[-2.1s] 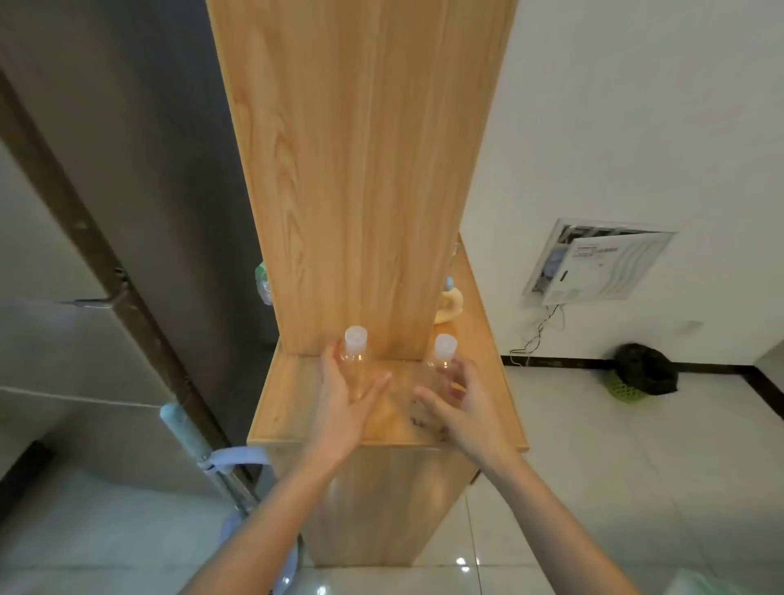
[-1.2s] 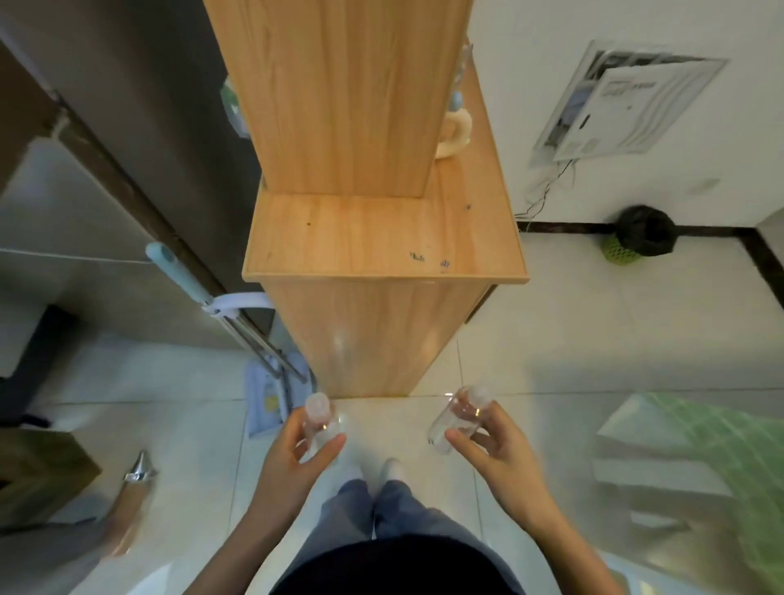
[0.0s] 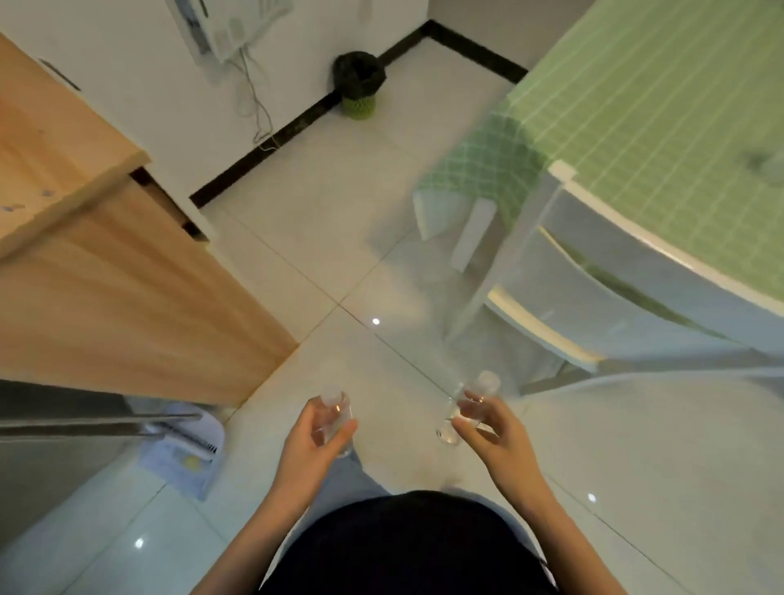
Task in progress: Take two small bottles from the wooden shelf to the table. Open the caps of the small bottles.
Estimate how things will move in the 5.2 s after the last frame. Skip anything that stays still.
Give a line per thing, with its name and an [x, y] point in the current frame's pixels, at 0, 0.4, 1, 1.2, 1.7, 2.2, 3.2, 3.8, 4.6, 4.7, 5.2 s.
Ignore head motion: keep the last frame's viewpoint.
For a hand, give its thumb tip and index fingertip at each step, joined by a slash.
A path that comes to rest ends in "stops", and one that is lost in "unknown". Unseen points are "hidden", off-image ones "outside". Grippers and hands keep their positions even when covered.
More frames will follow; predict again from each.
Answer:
small clear plastic bottle: [336, 423] [580, 491] outside outside outside outside outside outside outside outside outside
small clear plastic bottle: [463, 412] [700, 540] outside outside outside outside outside outside outside outside outside
small translucent bottle cap: [332, 397] [602, 465] outside outside outside outside outside outside outside outside outside
small translucent bottle cap: [488, 383] [735, 520] outside outside outside outside outside outside outside outside outside
left hand: [352, 424]/[343, 401] [564, 492]/[556, 462] outside outside outside outside outside outside outside outside outside
right hand: [454, 418]/[459, 395] [688, 540]/[694, 516] outside outside outside outside outside outside outside outside outside

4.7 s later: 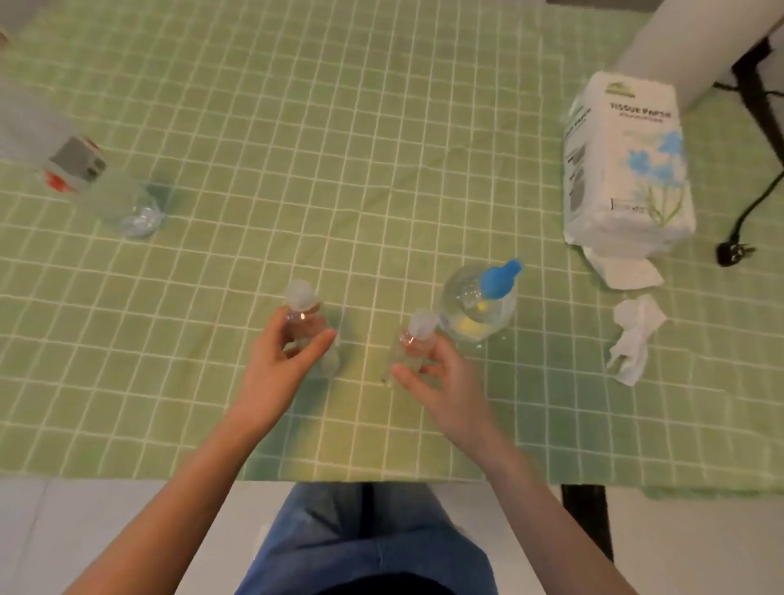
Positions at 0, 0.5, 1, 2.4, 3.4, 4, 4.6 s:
small clear plastic bottle: [311, 334] [287, 259] [289, 255] [283, 280] stops
small clear plastic bottle: [409, 352] [375, 309] [364, 326] [307, 404] [293, 432] [294, 427] [292, 424]
small translucent bottle cap: [300, 294] [272, 226] [279, 213] [272, 242] stops
small translucent bottle cap: [423, 323] [394, 269] [379, 270] [337, 359] [329, 397] [326, 394] [330, 384]
left hand: [331, 331]/[322, 304] [305, 256]/[293, 232] [311, 253]/[300, 228] [349, 375]/[327, 348] [324, 421]/[309, 380] [322, 417]/[305, 380] [319, 416]/[304, 377]
right hand: [389, 365]/[398, 337] [362, 310]/[371, 284] [357, 312]/[364, 282] [317, 353]/[339, 351] [309, 412]/[328, 365] [314, 400]/[321, 363] [320, 384]/[317, 361]

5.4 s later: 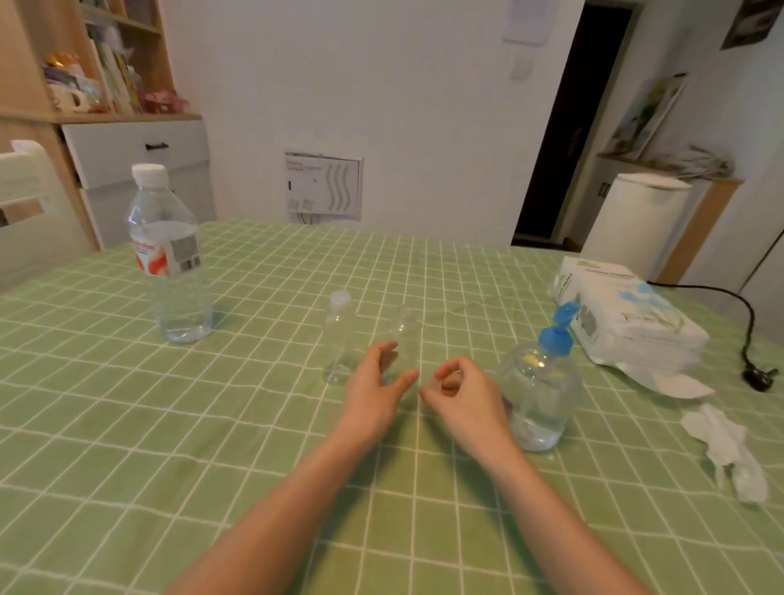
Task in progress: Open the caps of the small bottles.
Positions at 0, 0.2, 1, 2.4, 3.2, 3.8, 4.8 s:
small clear plastic bottle: [338, 342] [338, 342] [338, 342] [367, 482] [378, 500] [373, 502] [367, 496]
small translucent bottle cap: [341, 299] [341, 299] [341, 299] [404, 439] [416, 464] [412, 465] [431, 449]
left hand: [416, 372]/[396, 338] [404, 364]/[384, 334] [405, 395]/[370, 358] [408, 523]/[366, 470] [416, 541]/[378, 489] [407, 546]/[373, 502] [405, 541]/[376, 495]
right hand: [419, 382]/[431, 373] [417, 373]/[424, 350] [416, 391]/[430, 358] [379, 448]/[384, 442] [398, 486]/[393, 459] [384, 482]/[387, 458] [416, 471]/[399, 448]

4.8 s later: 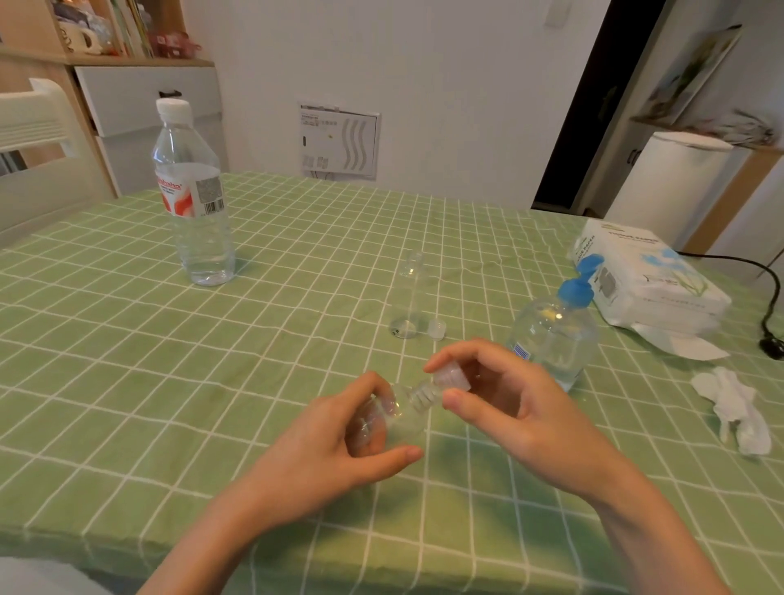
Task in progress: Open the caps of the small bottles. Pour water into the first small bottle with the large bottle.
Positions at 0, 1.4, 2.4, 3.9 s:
small clear plastic bottle: [390, 418] [329, 366] [547, 316] [552, 313]
small translucent bottle cap: [451, 379] [388, 379] [394, 374] [394, 374]
left hand: [424, 458]/[396, 419] [367, 372]/[350, 350] [568, 328]/[556, 304] [577, 327]/[568, 308]
right hand: [436, 398]/[422, 377] [382, 385]/[400, 372] [622, 218]/[596, 249] [531, 224]/[520, 281]

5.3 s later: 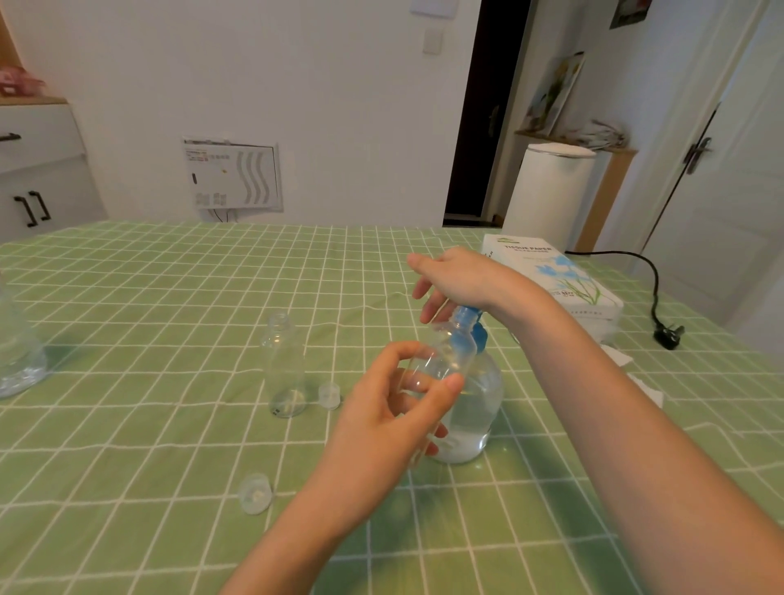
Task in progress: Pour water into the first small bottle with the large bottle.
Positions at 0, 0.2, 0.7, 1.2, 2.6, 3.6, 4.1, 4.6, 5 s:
right hand: [407, 253]/[412, 297] [409, 255]/[412, 302] [401, 257]/[411, 298] [415, 281]/[410, 312] [417, 277]/[418, 298] [413, 290]/[411, 309] [409, 276]/[411, 292] [415, 274]/[412, 309] [413, 299]/[409, 322]

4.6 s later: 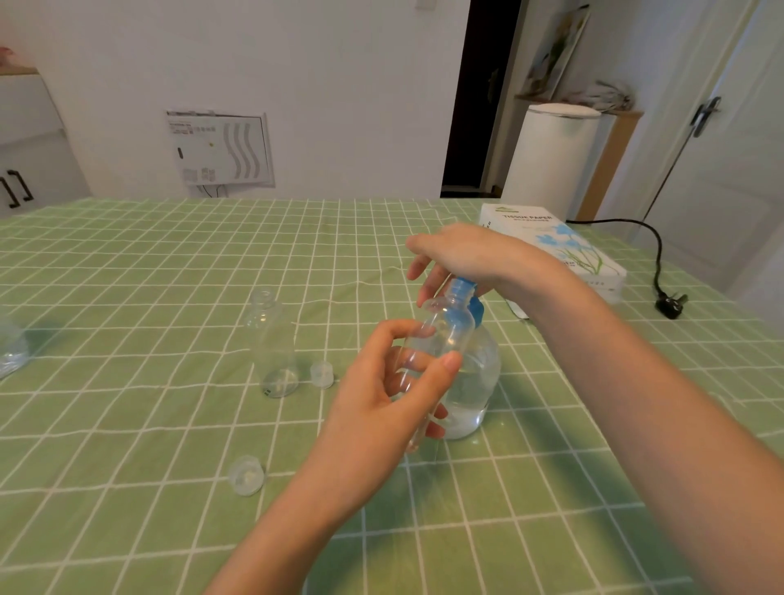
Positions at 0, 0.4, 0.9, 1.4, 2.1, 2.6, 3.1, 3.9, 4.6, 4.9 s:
right hand: [407, 246]/[405, 283] [406, 272]/[402, 297] [411, 260]/[407, 285] [401, 250]/[405, 278] [386, 251]/[391, 263] [392, 276]/[389, 284] [393, 263]/[391, 271] [400, 264]/[408, 267] [401, 265]/[397, 271] [403, 270]/[396, 275]

